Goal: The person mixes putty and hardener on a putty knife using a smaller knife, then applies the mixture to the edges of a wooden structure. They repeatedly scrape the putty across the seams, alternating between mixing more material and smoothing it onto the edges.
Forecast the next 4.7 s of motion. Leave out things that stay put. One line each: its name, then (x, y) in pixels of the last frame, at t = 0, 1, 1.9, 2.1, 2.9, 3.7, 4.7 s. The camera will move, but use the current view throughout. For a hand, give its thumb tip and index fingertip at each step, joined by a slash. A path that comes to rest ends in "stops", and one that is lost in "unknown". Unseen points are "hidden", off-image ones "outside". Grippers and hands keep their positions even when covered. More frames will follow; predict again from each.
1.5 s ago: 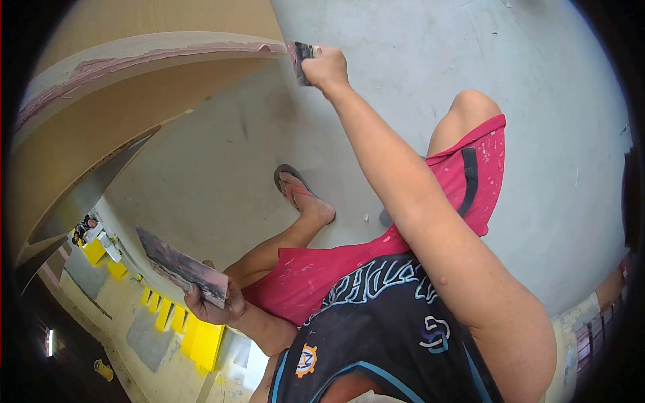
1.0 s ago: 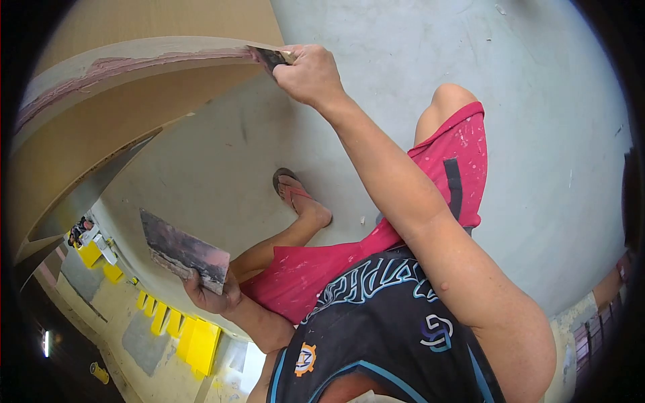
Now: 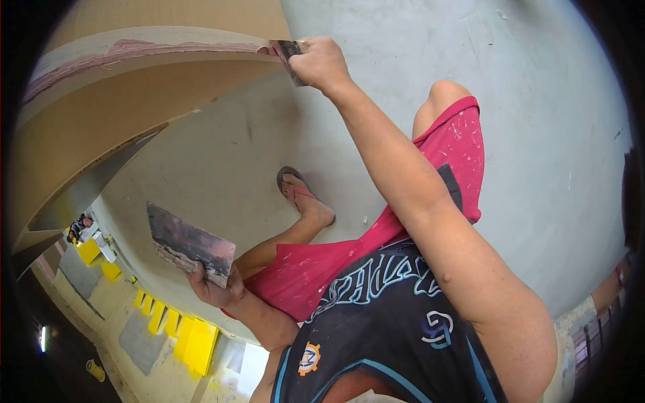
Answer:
wide putty knife with crusted handle: (190, 245) (182, 265) (186, 273) (200, 277) (152, 318) (138, 256) (143, 265)
smaller putty knife with wooden handle: (289, 59) (308, 88) (172, 129) (240, 339) (314, 331) (296, 93) (205, 89)
left hand: (197, 265)/(184, 246) (189, 290)/(172, 265) (192, 302)/(176, 269) (220, 310)/(198, 270) (180, 344)/(132, 326) (151, 272)/(129, 260) (155, 283)/(134, 270)
right hand: (302, 61)/(296, 57) (308, 94)/(298, 74) (186, 147)/(166, 90) (298, 325)/(254, 360) (354, 317)/(313, 332) (311, 114)/(287, 78) (233, 113)/(196, 66)

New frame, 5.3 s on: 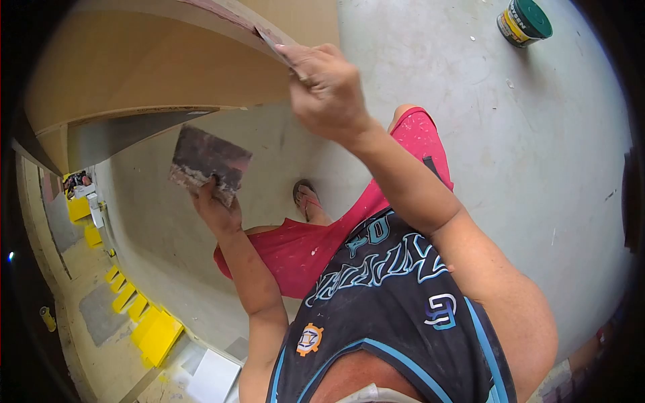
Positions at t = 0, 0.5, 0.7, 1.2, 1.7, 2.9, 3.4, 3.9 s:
wide putty knife with crusted handle: (210, 165) (231, 155) (232, 150) (206, 193) (210, 198) (217, 191) (235, 195) (224, 209)
smaller putty knife with wooden handle: (279, 51) (307, 140) (320, 113) (321, 64) (330, 74) (346, 80) (288, 40) (267, 200)
left hand: (209, 181)/(193, 169) (228, 185)/(220, 147) (241, 183)/(212, 147) (206, 214)/(192, 198) (215, 217)/(198, 204) (219, 222)/(204, 188) (235, 220)/(223, 194) (236, 230)/(216, 207)
right hand: (304, 68)/(288, 48) (338, 158)/(310, 150) (354, 137)/(327, 125) (327, 79)/(319, 57) (339, 71)/(331, 72) (354, 79)/(343, 73) (297, 30)/(292, 33) (307, 192)/(268, 201)

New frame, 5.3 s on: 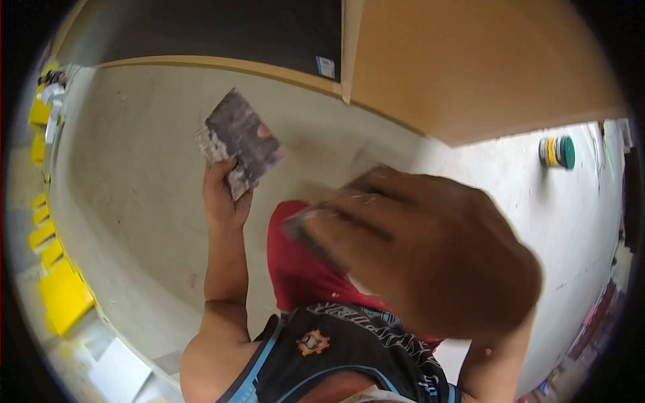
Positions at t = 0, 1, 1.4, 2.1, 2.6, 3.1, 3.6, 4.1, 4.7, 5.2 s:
wide putty knife with crusted handle: (240, 141) (203, 172) (202, 162) (201, 104) (180, 94) (153, 79) (214, 89) (205, 114) stops
smaller putty knife with wooden handle: hidden hidden hidden (256, 116) (265, 122) (282, 105) (322, 92) outside outside outside
left hand: (234, 166)/(235, 141) (207, 182)/(201, 163) (205, 173)/(198, 156) (195, 117)/(194, 96) (172, 116)/(168, 96) (168, 112)/(137, 88) (207, 114)/(198, 89) (195, 124)/(193, 111) (200, 124)/(199, 110) (201, 127)/(198, 112)

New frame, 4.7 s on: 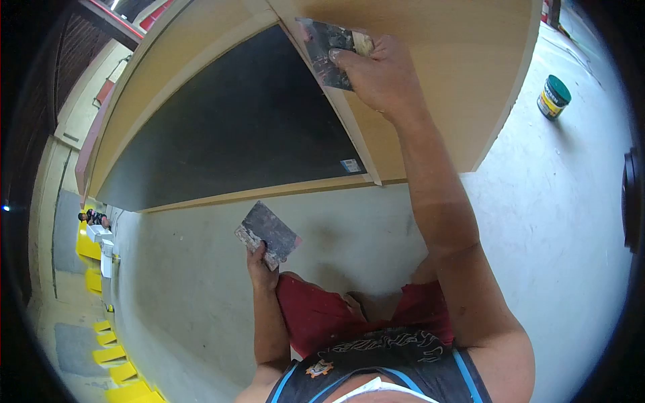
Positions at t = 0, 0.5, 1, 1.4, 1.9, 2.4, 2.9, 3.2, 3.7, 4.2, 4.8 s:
wide putty knife with crusted handle: (268, 235) (268, 236) (270, 173) (257, 170) (273, 188) (270, 215) (271, 215) (270, 215) (280, 198) (257, 174) (269, 207)
smaller putty knife with wooden handle: (333, 53) (301, 48) (311, 170) (365, 177) (334, 197) (328, 67) (327, 70) (328, 77) (312, 152) (368, 201) (361, 111)
left hand: (262, 245)/(257, 234) (264, 247)/(257, 235) (275, 199)/(275, 183) (270, 200)/(250, 188) (287, 220)/(270, 199) (265, 227)/(260, 213) (265, 228)/(260, 215) (265, 226)/(260, 213) (273, 216)/(270, 198) (268, 202)/(246, 186) (265, 223)/(255, 206)
right hand: (343, 56)/(329, 40) (312, 65)/(300, 46) (344, 189)/(309, 183) (373, 183)/(368, 165) (347, 193)/(341, 177) (336, 82)/(328, 59) (335, 81)/(324, 62) (335, 92)/(328, 72) (340, 167)/(323, 147) (379, 197)/(372, 178) (359, 132)/(361, 108)

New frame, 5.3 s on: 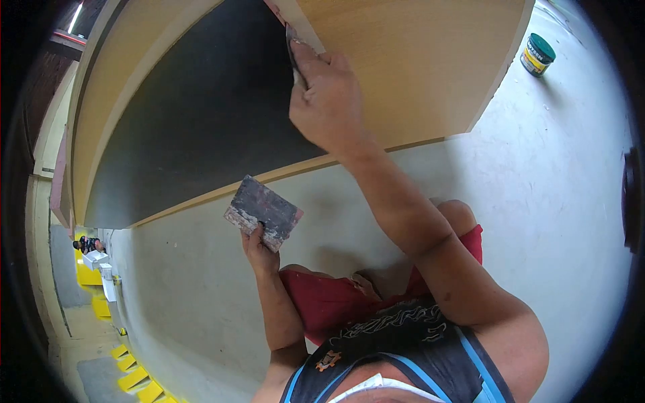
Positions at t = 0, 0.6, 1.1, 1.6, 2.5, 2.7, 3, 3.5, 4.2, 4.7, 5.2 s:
wide putty knife with crusted handle: (263, 213) (268, 211) (274, 208) (270, 180) (280, 185) (260, 202) (254, 215) (279, 189) (272, 177) (270, 149) (261, 152)
smaller putty knife with wooden handle: (296, 58) (303, 65) (335, 82) (311, 177) (353, 164) (358, 106) (322, 87) (319, 152) (365, 32) (337, 105) (329, 126)
left hand: (261, 225)/(250, 211) (266, 224)/(255, 210) (271, 223)/(261, 208) (270, 205)/(264, 179) (284, 212)/(263, 190) (261, 218)/(244, 203) (253, 230)/(239, 216) (268, 208)/(262, 187) (268, 195)/(258, 174) (270, 175)/(255, 152) (242, 185)/(247, 147)
right hand: (306, 79)/(304, 45) (314, 86)/(305, 61) (341, 92)/(331, 70) (339, 189)/(308, 182) (363, 167)/(355, 144) (362, 118)/(359, 94) (327, 101)/(323, 75) (346, 168)/(325, 156) (377, 45)/(366, 24) (387, 108)/(335, 102) (375, 142)/(339, 135)

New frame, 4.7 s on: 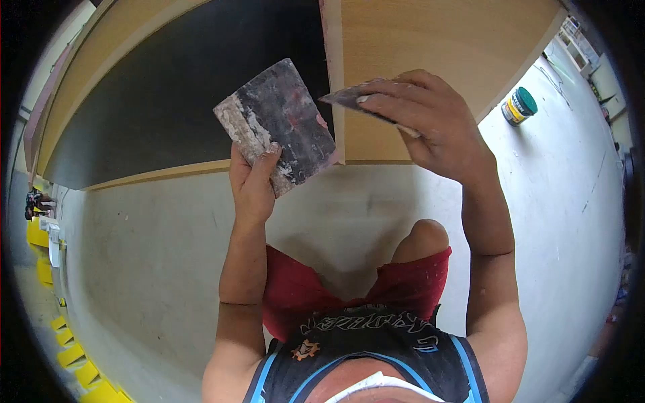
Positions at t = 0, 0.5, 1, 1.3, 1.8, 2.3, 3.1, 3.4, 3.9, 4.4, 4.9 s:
wide putty knife with crusted handle: (277, 126) (276, 124) (252, 147) (241, 151) (236, 151) (242, 152) (233, 138) (265, 158) (253, 161) (260, 156) (263, 160)
smaller putty knife with wooden handle: (363, 101) (351, 116) (371, 34) (358, 22) (363, 12) (354, 4) (328, 130) (364, 62) (359, 7) (354, 4) (375, 16)
left hand: (271, 150)/(260, 125) (251, 149)/(261, 116) (236, 164)/(238, 142) (226, 168)/(228, 148) (224, 167)/(226, 146) (229, 167)/(229, 147) (245, 170)/(224, 151) (264, 187)/(250, 162) (250, 181)/(237, 161) (256, 175)/(245, 156) (260, 179)/(248, 160)
right hand: (400, 115)/(366, 97) (383, 139)/(361, 124) (380, 33)/(384, 22) (368, 22)/(370, 12) (369, 17)/(380, 4) (362, 1)/outside (342, 161)/(323, 149) (372, 79)/(369, 54) (364, 5)/outside (365, 2)/outside (382, 15)/(394, 3)

